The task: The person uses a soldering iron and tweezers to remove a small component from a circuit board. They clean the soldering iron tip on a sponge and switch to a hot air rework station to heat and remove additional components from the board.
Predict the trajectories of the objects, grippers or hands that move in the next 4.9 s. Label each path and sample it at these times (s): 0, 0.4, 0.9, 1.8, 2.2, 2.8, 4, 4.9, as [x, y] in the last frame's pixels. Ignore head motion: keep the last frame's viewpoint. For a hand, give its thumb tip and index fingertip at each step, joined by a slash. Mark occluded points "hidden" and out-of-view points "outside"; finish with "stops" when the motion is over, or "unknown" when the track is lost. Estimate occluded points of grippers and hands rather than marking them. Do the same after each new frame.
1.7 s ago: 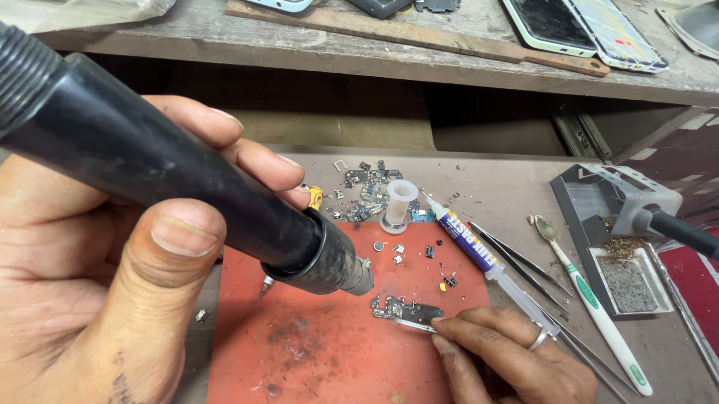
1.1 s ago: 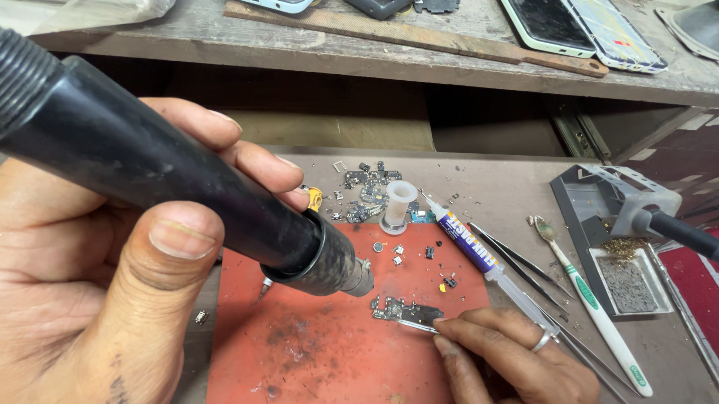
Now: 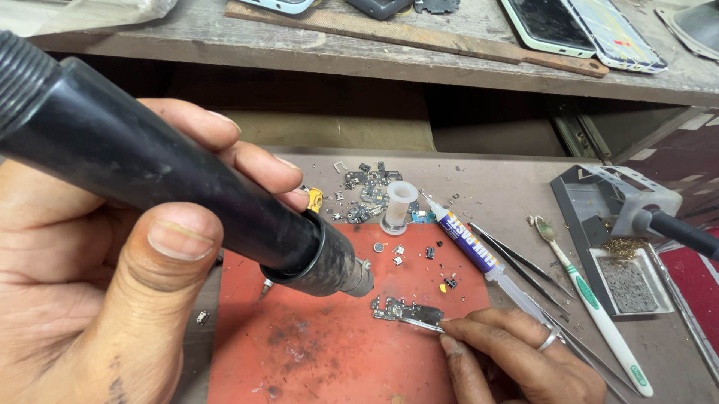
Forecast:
black hot air gun handpiece: [175, 181] [176, 182] [214, 197] [214, 198] [271, 225] [266, 226] [278, 231] [275, 235]
left hand: [206, 190]/[205, 130] [211, 187]/[204, 134] [254, 208]/[241, 148] [250, 213]/[241, 154] [294, 249]/[292, 176] [292, 249]/[287, 177] [306, 260]/[297, 186] [308, 265]/[296, 192]

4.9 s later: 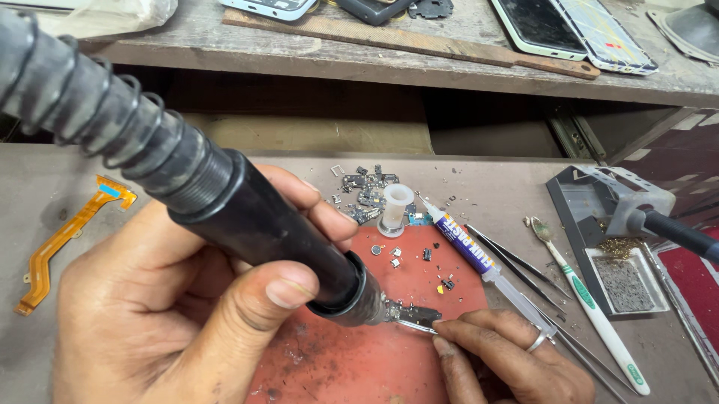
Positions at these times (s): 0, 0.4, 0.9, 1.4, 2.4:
black hot air gun handpiece: [275, 238] [288, 241] [280, 237] [301, 244] [290, 243]
left hand: [309, 268]/[295, 195] [312, 269]/[302, 198] [309, 267]/[300, 193] [330, 274]/[321, 208] [315, 271]/[303, 203]

